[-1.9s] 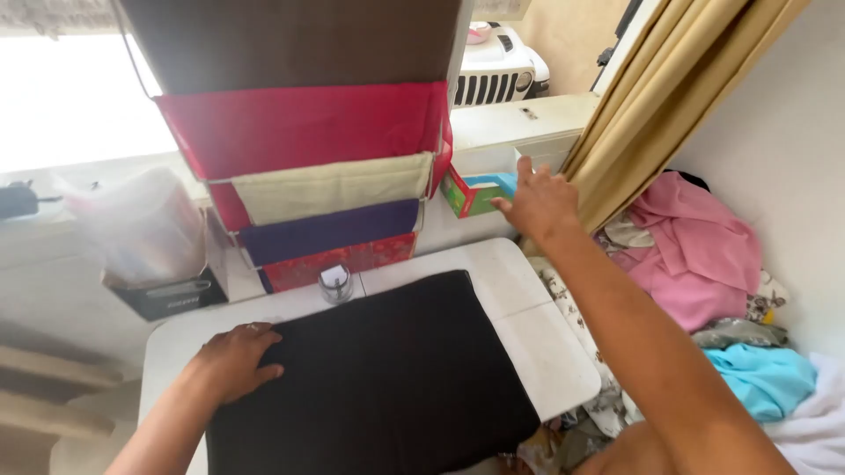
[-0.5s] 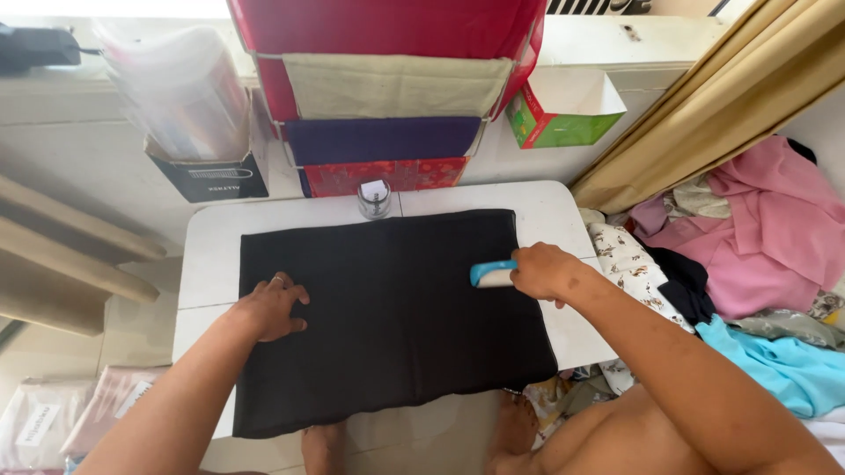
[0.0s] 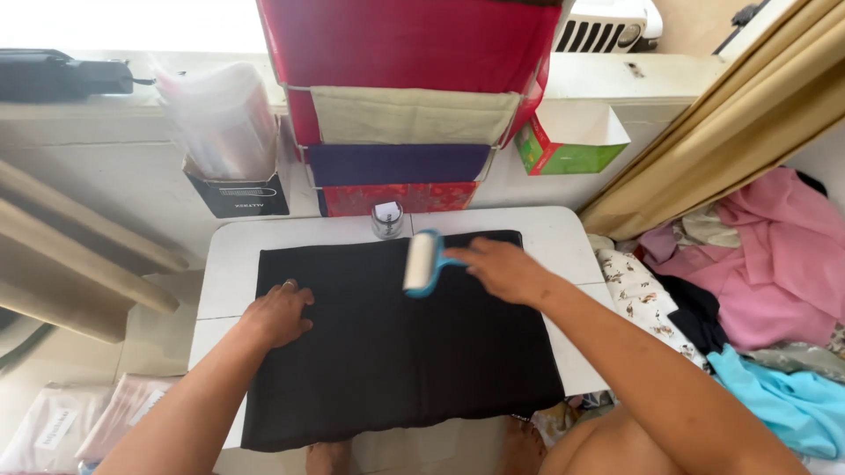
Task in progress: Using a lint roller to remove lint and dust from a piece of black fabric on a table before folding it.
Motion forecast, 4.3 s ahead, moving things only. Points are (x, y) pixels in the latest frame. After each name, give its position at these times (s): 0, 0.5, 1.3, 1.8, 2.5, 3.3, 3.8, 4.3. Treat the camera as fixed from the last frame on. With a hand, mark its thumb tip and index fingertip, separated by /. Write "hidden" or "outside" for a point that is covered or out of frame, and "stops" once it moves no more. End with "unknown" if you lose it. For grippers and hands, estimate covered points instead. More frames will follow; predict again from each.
blue lint roller: (433, 263) (494, 247) (304, 252) (301, 256) (527, 227) (515, 269) (458, 273) (272, 303)
left hand: (304, 323)/(306, 304) (305, 328)/(304, 299) (285, 329)/(278, 310) (286, 330)/(276, 307) (276, 334)/(267, 312) (298, 338)/(298, 303) (272, 332)/(260, 311) (258, 312)/(248, 296)
right hand: (476, 268)/(452, 250) (533, 238)/(497, 235) (335, 239)/(310, 240) (342, 252)/(313, 243) (565, 222)/(536, 214) (556, 268)/(525, 258) (495, 273)/(466, 263) (308, 299)/(282, 293)

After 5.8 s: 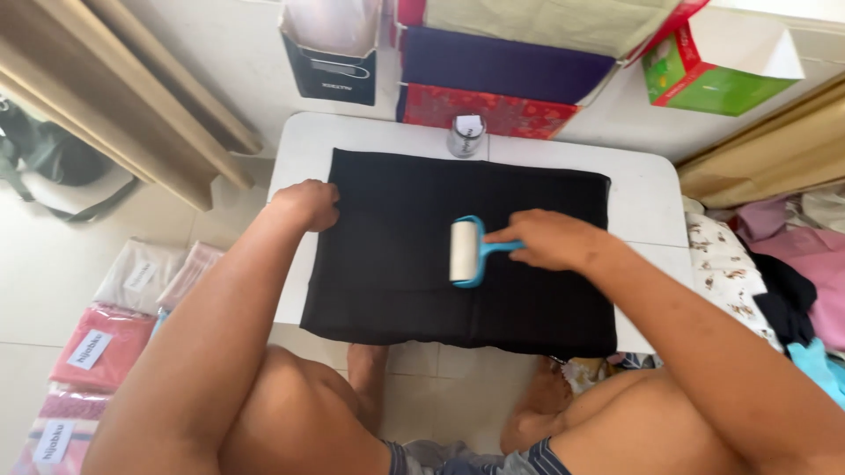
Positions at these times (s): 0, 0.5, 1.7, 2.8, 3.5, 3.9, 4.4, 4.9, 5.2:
blue lint roller: (477, 249) (337, 243) (561, 291) (496, 310) (537, 320) (329, 301) (447, 315) (644, 333) (611, 330)
left hand: (328, 215)/(330, 200) (312, 215)/(330, 185) (335, 235)/(339, 219) (318, 280)/(333, 233) (325, 258)/(334, 235) (315, 241)/(335, 235) (329, 257)/(339, 239) (342, 254)/(341, 238) (352, 240)/(352, 221)
right hand: (517, 258)/(489, 243) (381, 257)/(352, 236) (606, 304)/(574, 287) (544, 333)/(511, 310) (584, 339)/(552, 319) (372, 315)/(340, 297) (493, 336)/(461, 315) (699, 362)/(665, 334) (634, 351)/(630, 330)

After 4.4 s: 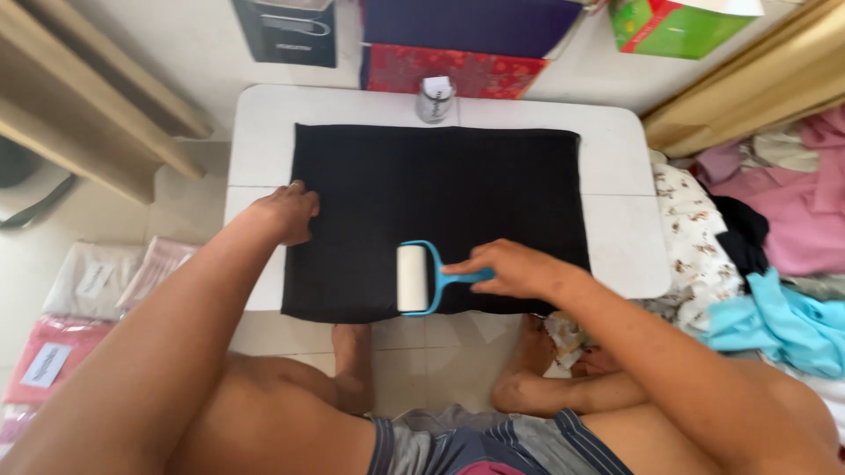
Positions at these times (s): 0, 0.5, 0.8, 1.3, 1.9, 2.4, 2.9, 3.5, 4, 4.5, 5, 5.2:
blue lint roller: (429, 278) (618, 276) (587, 275) (562, 142) (532, 241) (511, 126) (528, 285) (519, 153) (508, 221) (493, 259) (480, 152) (471, 236)
left hand: (301, 235)/(309, 216) (315, 230)/(312, 214) (324, 214)/(322, 195) (324, 220)/(320, 200) (318, 215)/(315, 197) (307, 219)/(301, 199) (309, 222)/(295, 210) (313, 225)/(297, 209) (321, 227)/(299, 209) (322, 226)/(298, 207) (321, 225)/(297, 200) (324, 226)/(295, 199)
right hand: (476, 294)/(443, 276) (669, 296)/(637, 274) (611, 292)/(605, 274) (569, 167)/(577, 148) (556, 259)/(560, 238) (517, 154)/(525, 133) (534, 321)/(541, 292) (518, 183)/(527, 162) (501, 254)/(515, 233) (497, 296)/(503, 269) (479, 180)/(489, 162) (466, 270)/(478, 246)

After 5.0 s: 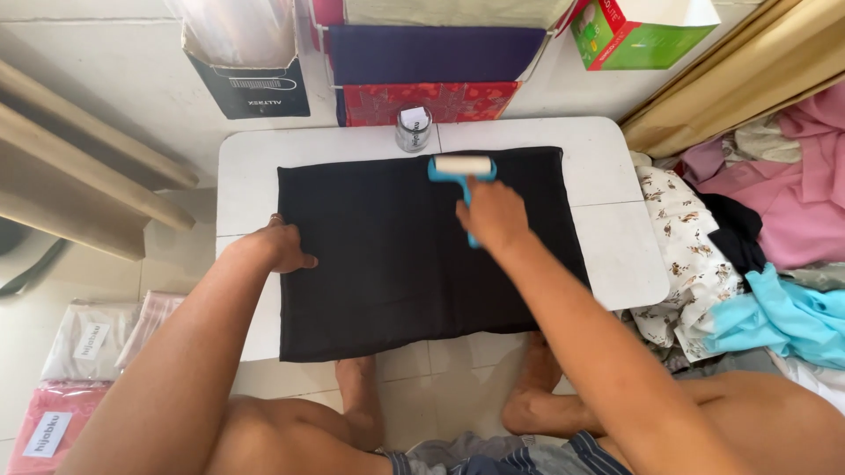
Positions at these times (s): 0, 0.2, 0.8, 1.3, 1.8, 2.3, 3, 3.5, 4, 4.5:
blue lint roller: (463, 178) (460, 263) (455, 330) (414, 178) (433, 311) (352, 299) (438, 286) (438, 323) (389, 179) (402, 280)
left hand: (312, 262)/(287, 239) (315, 263)/(285, 238) (305, 255)/(289, 239) (297, 259)/(293, 228) (301, 255)/(290, 234) (275, 242)/(293, 219) (277, 254)/(287, 240) (277, 252)/(279, 245) (288, 257)/(287, 243) (293, 255)/(286, 241)
right hand: (464, 205)/(473, 187) (459, 298)/(469, 272) (469, 369)/(472, 330) (420, 205)/(423, 183) (444, 349)/(444, 317) (390, 305)/(365, 295) (477, 293)/(454, 282) (456, 353)/(453, 322) (380, 207)/(395, 187) (407, 312)/(413, 285)

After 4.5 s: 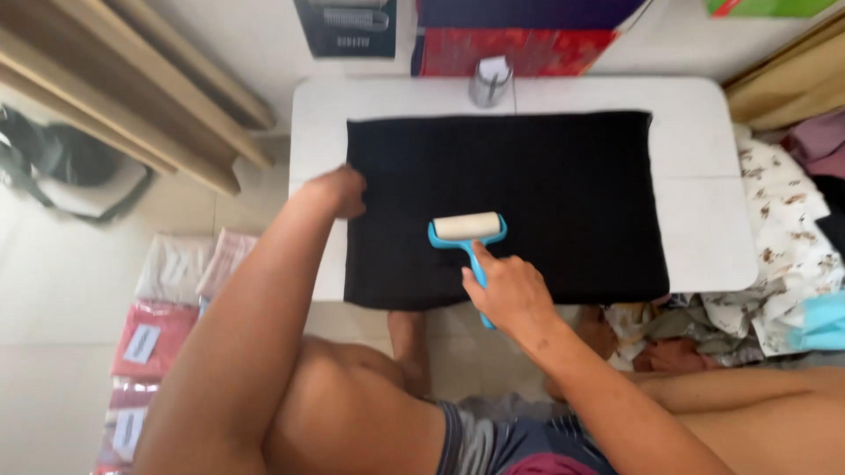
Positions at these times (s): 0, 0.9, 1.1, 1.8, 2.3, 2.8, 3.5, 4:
blue lint roller: (469, 241) (418, 141) (419, 141) (468, 297) (391, 150) (397, 197) (403, 251) (380, 146)
left hand: (358, 209)/(351, 196) (329, 193)/(334, 185) (326, 189)/(330, 185) (321, 192)/(327, 174) (319, 178)/(318, 160) (318, 200)/(335, 173) (339, 160)/(359, 132) (301, 137)/(326, 105)
right hand: (472, 273)/(478, 248) (413, 167)/(422, 144) (407, 167)/(420, 144) (480, 337)/(476, 299) (386, 171)/(392, 150) (386, 227)/(396, 203) (402, 284)/(402, 251) (362, 164)/(377, 144)

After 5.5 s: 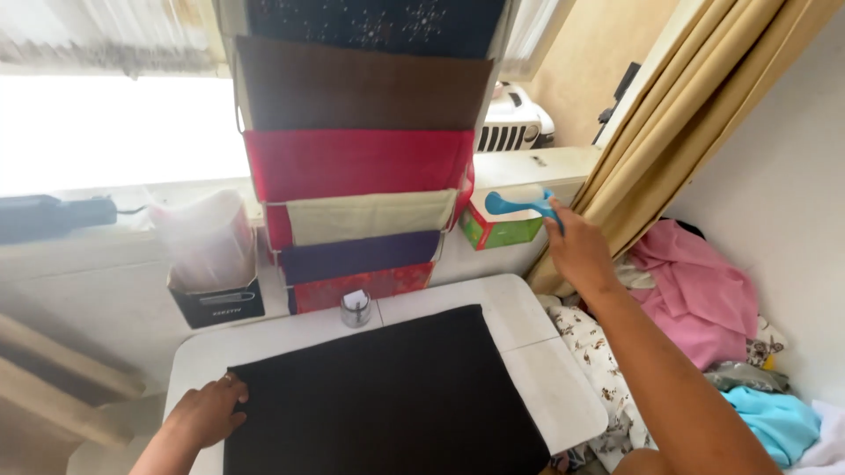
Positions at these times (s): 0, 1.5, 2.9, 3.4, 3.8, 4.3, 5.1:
blue lint roller: (528, 206) (543, 234) stops
black fabric: (385, 406) (392, 397) (407, 459) (413, 458) (410, 455) (408, 451) (395, 414)
left hand: (236, 418)/(239, 402) (250, 336)/(247, 341) outside outside/(273, 458) (276, 444)/(281, 410) (273, 437)/(273, 425) (268, 362)/(265, 352)
right hand: (549, 220)/(554, 201) (474, 296)/(476, 292) (548, 452)/(544, 445) (520, 417)/(524, 405) (496, 387)/(496, 378) (495, 379)/(492, 373) (464, 314)/(461, 308)

